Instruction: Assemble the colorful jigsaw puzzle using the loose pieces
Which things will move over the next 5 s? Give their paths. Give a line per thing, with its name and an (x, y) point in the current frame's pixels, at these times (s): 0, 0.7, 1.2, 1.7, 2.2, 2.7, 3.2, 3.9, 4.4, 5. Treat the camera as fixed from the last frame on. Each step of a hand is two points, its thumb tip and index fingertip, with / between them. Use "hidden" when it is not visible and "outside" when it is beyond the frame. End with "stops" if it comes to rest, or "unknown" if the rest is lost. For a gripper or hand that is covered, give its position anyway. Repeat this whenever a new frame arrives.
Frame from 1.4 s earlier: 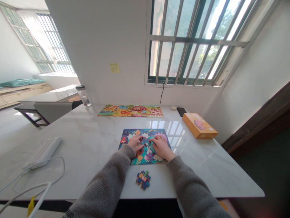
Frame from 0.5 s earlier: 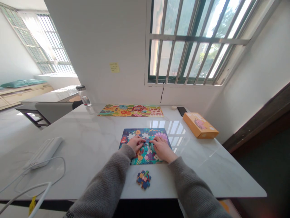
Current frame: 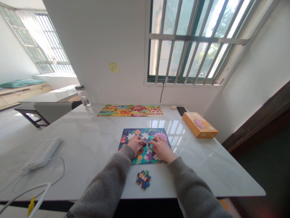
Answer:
multicolored jigsaw piece: (144, 178) (144, 178) (144, 177) (144, 175) (141, 151) (146, 143) (149, 141) (148, 139) (147, 140) (145, 138)
left hand: (143, 144)/(146, 145) (140, 170)/(145, 166) (138, 183)/(143, 177) (139, 184)/(142, 179) (139, 157)/(144, 154) (142, 148)/(144, 145) (145, 149)/(147, 148) (142, 145)/(144, 141) (142, 145)/(145, 140) (139, 145)/(141, 138)
right hand: (154, 146)/(148, 144) (153, 146)/(149, 143) (153, 146)/(149, 143) (153, 146)/(149, 143) (153, 146)/(149, 143) (155, 142)/(150, 139) (151, 141)/(148, 137) (151, 141)/(149, 136) (150, 145)/(147, 139) (149, 138)/(146, 135)

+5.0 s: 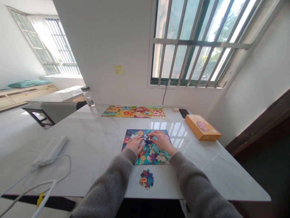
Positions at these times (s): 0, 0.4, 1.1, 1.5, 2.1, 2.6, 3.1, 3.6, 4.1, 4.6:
orange and blue jigsaw piece: (146, 179) (146, 179) (146, 179) (146, 179) (146, 179) (146, 179) (146, 179) (139, 145) stops
left hand: (142, 145)/(144, 139) (143, 145)/(145, 139) (146, 146)/(148, 139) (146, 147)/(149, 139) (146, 147)/(148, 139) (141, 176)/(146, 172) (140, 184)/(145, 179) (139, 149)/(139, 147) (138, 148)/(138, 145) (138, 148)/(138, 145)

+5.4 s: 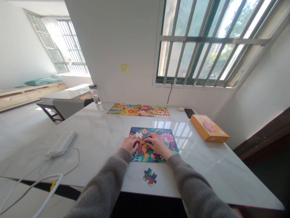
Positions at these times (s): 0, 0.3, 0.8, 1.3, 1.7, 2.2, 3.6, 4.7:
blue and brown jigsaw piece: (150, 177) (150, 177) (150, 177) (150, 177) (150, 177) (150, 176) (140, 144) (138, 135)
left hand: (137, 143)/(140, 144) (138, 144)/(142, 142) (139, 146)/(144, 143) (139, 148)/(144, 144) (140, 148)/(144, 144) (144, 179)/(150, 171) (137, 150)/(135, 148) (132, 142)/(136, 136)
right hand: (147, 144)/(144, 141) (147, 144)/(143, 142) (148, 144)/(144, 142) (149, 147)/(143, 143) (151, 149)/(146, 143) (151, 148)/(146, 143) (145, 150)/(143, 147) (141, 137)/(138, 135)

